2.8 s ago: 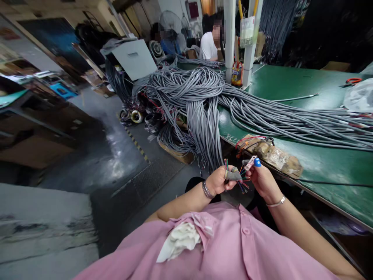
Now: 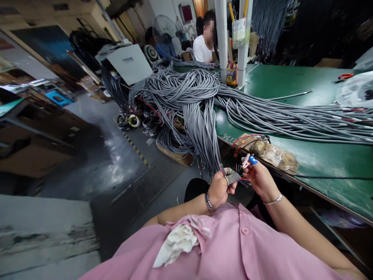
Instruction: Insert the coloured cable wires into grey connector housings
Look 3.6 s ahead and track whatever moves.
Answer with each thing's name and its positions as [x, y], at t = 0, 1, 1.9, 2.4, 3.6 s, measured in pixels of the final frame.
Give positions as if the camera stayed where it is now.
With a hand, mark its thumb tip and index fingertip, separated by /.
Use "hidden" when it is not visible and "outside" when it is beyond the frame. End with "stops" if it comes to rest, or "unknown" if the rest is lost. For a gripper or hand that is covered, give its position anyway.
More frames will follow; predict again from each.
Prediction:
grey connector housing: [244, 160] [244, 160] [242, 157] [243, 158] [246, 172]
left hand: [240, 175]/[233, 179] [238, 176]/[231, 179] [237, 171]/[233, 174] [237, 173]/[234, 176] [241, 178]/[236, 187]
right hand: [252, 159]/[247, 163] [261, 157]/[247, 162] [253, 156]/[245, 160] [258, 156]/[246, 159] [249, 171]/[247, 175]

